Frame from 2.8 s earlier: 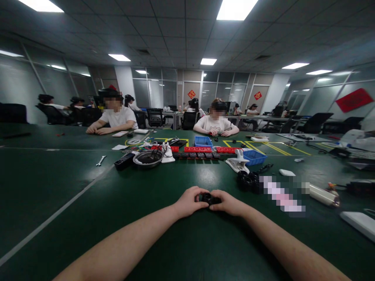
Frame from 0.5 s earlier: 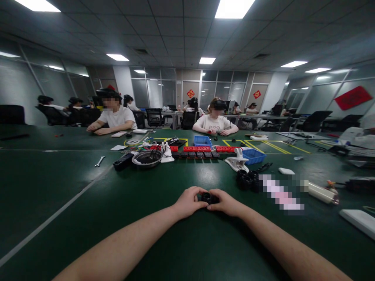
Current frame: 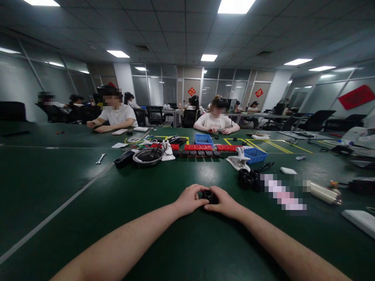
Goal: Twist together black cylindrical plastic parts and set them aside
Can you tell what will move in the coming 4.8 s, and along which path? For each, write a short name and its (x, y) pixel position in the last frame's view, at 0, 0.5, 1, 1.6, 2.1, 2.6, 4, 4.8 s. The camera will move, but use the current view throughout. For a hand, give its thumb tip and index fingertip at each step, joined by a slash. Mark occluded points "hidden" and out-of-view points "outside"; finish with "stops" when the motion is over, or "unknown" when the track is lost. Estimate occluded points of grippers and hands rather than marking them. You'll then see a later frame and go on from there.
right hand: (205, 207)/(207, 196) (210, 205)/(209, 201) (204, 207)/(209, 198) (209, 206)/(209, 202) (207, 206)/(212, 202) (205, 207)/(204, 195) (210, 205)/(209, 200) (209, 205)/(204, 197)

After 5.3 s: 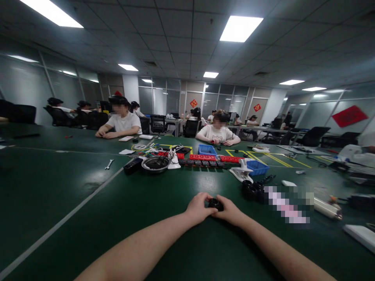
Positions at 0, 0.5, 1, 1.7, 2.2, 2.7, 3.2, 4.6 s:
black plastic ring cap: (217, 205) (219, 206) (219, 206) (219, 205) (219, 205) (219, 206) (219, 206) (225, 199)
right hand: (213, 215)/(215, 207) (215, 216)/(210, 205) (215, 216)/(212, 208) (216, 214)/(212, 205) (216, 214)/(215, 209) (213, 216)/(215, 205) (217, 215)/(215, 211) (222, 200)/(225, 194)

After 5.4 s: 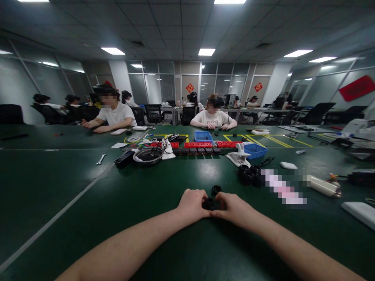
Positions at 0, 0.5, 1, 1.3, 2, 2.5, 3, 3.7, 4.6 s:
black cylindrical plastic housing: (210, 205) (209, 206) (253, 200) (251, 192) (258, 188) (253, 186) stops
black plastic ring cap: (216, 190) (216, 190) (216, 190) (216, 190) (216, 190) (217, 189) (285, 205) (265, 183) (263, 185)
left hand: (215, 215)/(206, 202) (213, 217)/(204, 205) (214, 224)/(207, 206) (215, 221)/(207, 206) (214, 222)/(207, 206) (213, 222)/(206, 206) (214, 221)/(207, 207) (208, 199)/(206, 205) (208, 200)/(202, 206)
right hand: (212, 213)/(215, 206) (207, 212)/(210, 205) (247, 202)/(250, 201) (245, 193)/(249, 193) (254, 189)/(259, 189) (211, 191)/(216, 187) (278, 210)/(274, 202) (258, 185)/(259, 178) (257, 183)/(258, 178)

